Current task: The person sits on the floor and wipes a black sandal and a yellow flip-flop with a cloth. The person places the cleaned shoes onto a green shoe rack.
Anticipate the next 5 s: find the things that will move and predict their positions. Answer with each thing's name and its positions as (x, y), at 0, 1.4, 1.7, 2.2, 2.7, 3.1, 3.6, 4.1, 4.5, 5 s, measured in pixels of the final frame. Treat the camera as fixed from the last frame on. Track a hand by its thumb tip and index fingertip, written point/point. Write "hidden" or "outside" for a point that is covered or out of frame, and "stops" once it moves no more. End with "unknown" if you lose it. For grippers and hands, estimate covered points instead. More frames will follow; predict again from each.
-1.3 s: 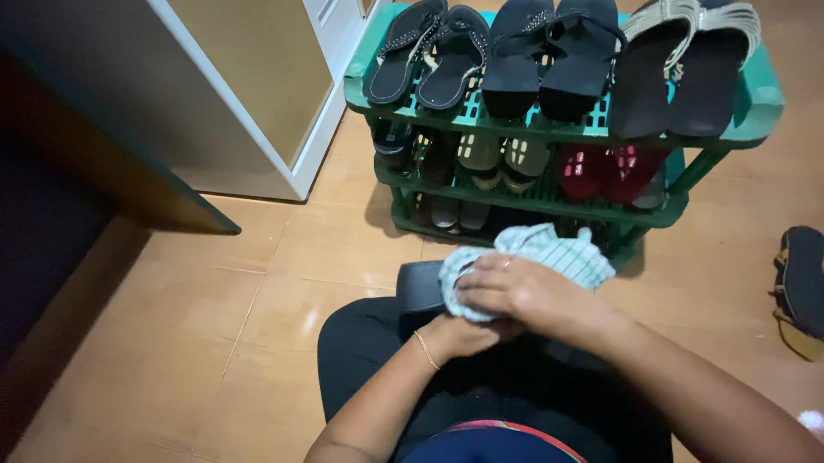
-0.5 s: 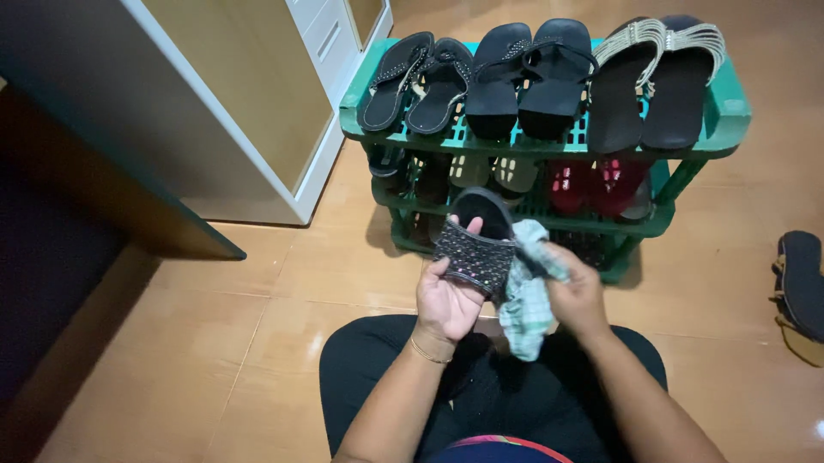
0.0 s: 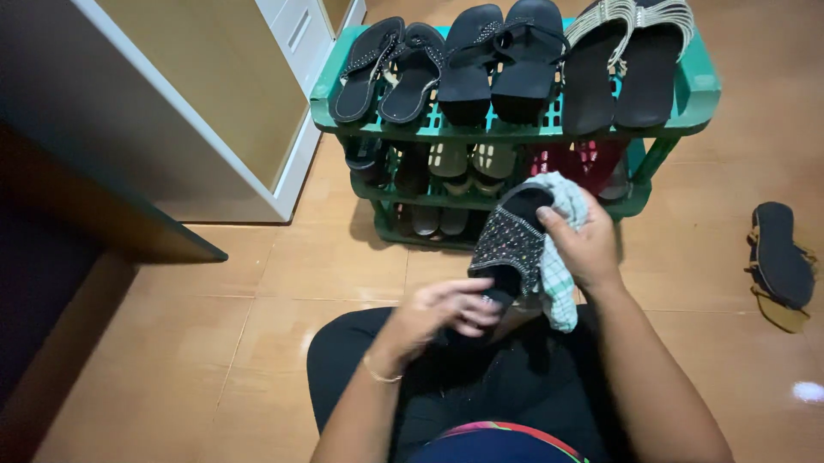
green and white checked cloth: (559, 255) (483, 367) (458, 348) (424, 264) (416, 217) (440, 216) (435, 211) (694, 281) (731, 328) (723, 315)
black studded slide sandal: (506, 255) (407, 253) (422, 227) (412, 174) (399, 151) (391, 151) (405, 165) stops
left hand: (462, 294)/(473, 281) (408, 264)/(416, 267) (412, 231)/(423, 238) (379, 178)/(367, 152) (379, 178)/(370, 155) (389, 181)/(378, 158) (400, 193)/(388, 164) (508, 269)/(512, 254) (519, 288)/(518, 282) (534, 285)/(533, 281)
right hand: (538, 211)/(552, 185) (455, 312)/(452, 284) (434, 282)/(441, 252) (412, 199)/(438, 176) (397, 157)/(424, 173) (404, 158)/(432, 173) (425, 160)/(436, 174) (721, 228)/(729, 235) (792, 286)/(815, 295) (767, 269)/(784, 289)

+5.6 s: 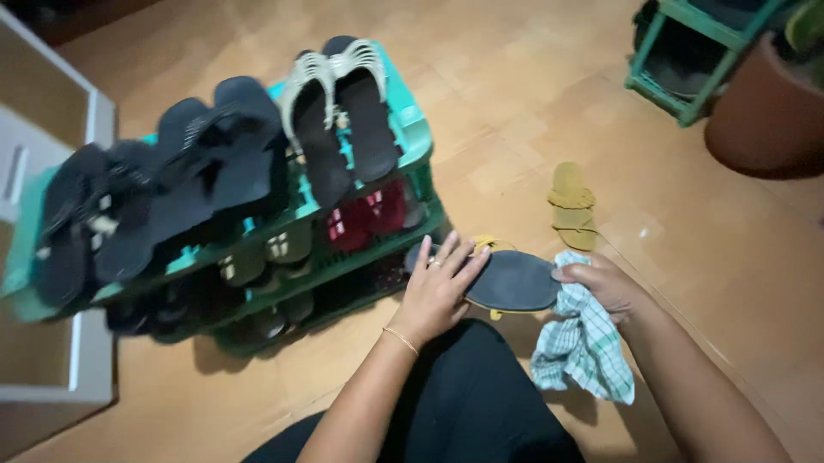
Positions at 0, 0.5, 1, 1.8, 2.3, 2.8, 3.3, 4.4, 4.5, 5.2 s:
green and white checked cloth: (579, 341) (425, 314) (361, 330) (356, 408) (358, 422) (350, 443) (346, 439) (291, 381) (295, 384) (379, 407)
yellow braided flip-flop: (496, 278) (354, 356) (359, 383) (273, 371) (292, 331) (295, 339) (294, 360) (297, 348) (286, 355) (325, 377)
left hand: (465, 303)/(486, 252) (347, 349)/(350, 350) (348, 392)/(345, 361) (200, 395)/(248, 344) (259, 353)/(295, 330) (291, 381)/(252, 361) (262, 391)/(270, 364) (273, 401)/(255, 367) (253, 405)/(240, 369) (254, 431)/(281, 378)
right hand: (557, 275)/(556, 272) (424, 276)/(407, 245) (350, 307)/(329, 302) (365, 403)/(341, 393) (328, 367)/(315, 353) (334, 396)/(305, 352) (360, 413)/(337, 375) (292, 385)/(295, 392) (303, 384)/(290, 381) (308, 334)/(313, 334)

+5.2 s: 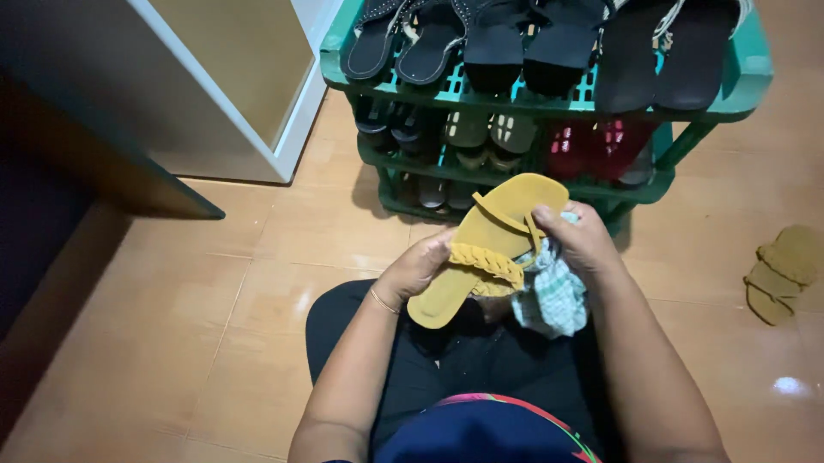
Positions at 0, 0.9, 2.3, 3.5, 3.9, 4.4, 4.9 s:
green and white checked cloth: (554, 293) (502, 307) (498, 271) (500, 270) (523, 273) (489, 252) (521, 238)
yellow braided flip-flop: (489, 251) (471, 248) (421, 269) (450, 253) (446, 275) (433, 263) (445, 259)
left hand: (459, 243)/(482, 223) (461, 253)/(459, 250) (473, 262)/(475, 260) (445, 235)/(447, 236) (497, 282)/(497, 279) (494, 276)/(490, 268) (471, 244)/(466, 243)
right hand: (534, 201)/(532, 205) (509, 245)/(505, 253) (493, 291)/(480, 266) (497, 262)/(500, 249) (540, 288)/(519, 269) (499, 287)/(481, 278) (518, 255)/(511, 244)

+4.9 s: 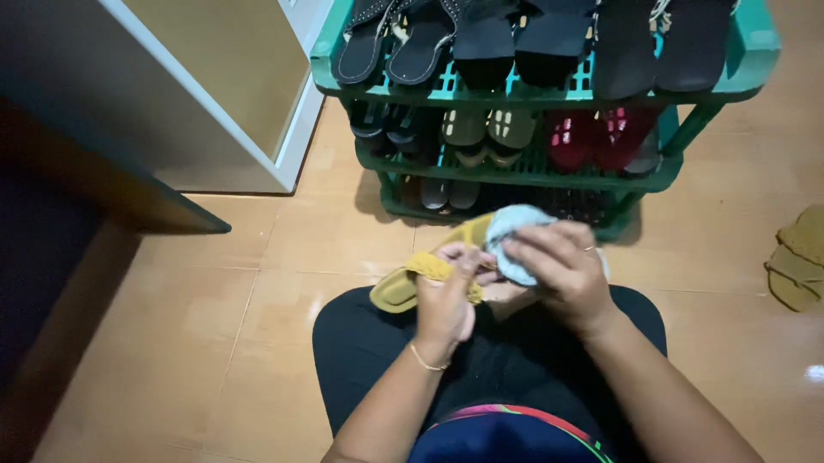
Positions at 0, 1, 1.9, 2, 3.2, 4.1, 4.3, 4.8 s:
green and white checked cloth: (520, 239) (563, 299) (523, 260) (503, 238) (419, 250) (435, 272) (431, 288) (407, 236)
yellow braided flip-flop: (444, 264) (503, 275) (489, 257) (493, 267) (411, 223) (398, 218) (378, 224) (383, 245)
left hand: (470, 248)/(465, 247) (490, 319)/(503, 280) (484, 276)/(484, 252) (489, 275)/(501, 278) (405, 254)/(402, 229) (410, 253)/(397, 228) (383, 248)/(363, 239) (375, 260)/(385, 253)
right hand: (518, 257)/(510, 246) (527, 205)/(532, 195) (518, 243)/(509, 225) (504, 240)/(492, 228) (421, 267)/(403, 251) (434, 282)/(405, 255) (456, 315)/(417, 284) (407, 220)/(393, 185)

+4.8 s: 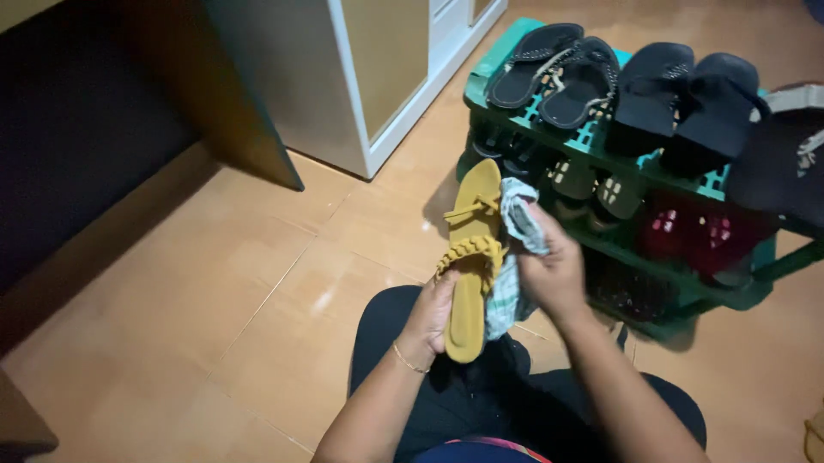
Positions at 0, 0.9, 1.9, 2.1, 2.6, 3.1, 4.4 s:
green and white checked cloth: (512, 257) (499, 286) (537, 261) (585, 243) (491, 321) (507, 253) (527, 343)
yellow braided flip-flop: (472, 257) (489, 251) (495, 315) (494, 299) (478, 250) (501, 260) (504, 260)
left hand: (462, 268)/(470, 266) (472, 275)/(481, 257) (484, 333)/(499, 283) (492, 338)/(490, 282) (474, 278)/(482, 253) (505, 290)/(488, 253) (490, 270)/(499, 273)
right hand: (517, 243)/(520, 208) (477, 294)/(477, 286) (539, 260)/(538, 226) (605, 245)/(585, 199) (510, 339)/(506, 308) (500, 287)/(502, 287) (535, 315)/(527, 299)

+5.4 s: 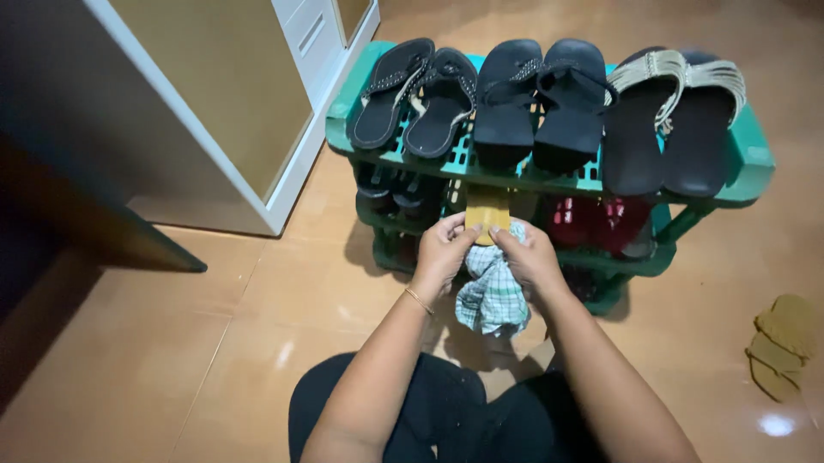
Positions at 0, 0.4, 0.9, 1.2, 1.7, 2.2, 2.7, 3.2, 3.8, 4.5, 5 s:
green and white checked cloth: (492, 289) (495, 262) (625, 329) (734, 440) (747, 425) (737, 438) outside (716, 308) (478, 350) (570, 351) (521, 369)
yellow braided flip-flop: (487, 212) (480, 197) stops
yellow braided flip-flop: (780, 347) (780, 347) (780, 347) (780, 347) (780, 347) (773, 363) (641, 355) (524, 340) (465, 272) (485, 311) (480, 299)
left hand: (487, 228)/(477, 212) (471, 195)/(464, 189) (465, 191)/(458, 185) (454, 205)/(447, 192) (468, 244)/(454, 225) (499, 307)/(498, 296) (537, 314)/(528, 274) (503, 377)/(515, 360) (450, 299)/(468, 304) (475, 354)/(473, 346) (469, 319)/(462, 310)
right hand: (487, 229)/(489, 221) (486, 209)/(497, 227) (637, 289)/(628, 274) (751, 386)/(744, 390) (767, 361)/(811, 395) (772, 382)/(781, 410) (755, 394)/(769, 388) (601, 294)/(583, 268) (483, 370)/(464, 351) (530, 282)/(530, 254) (521, 298)/(527, 286)

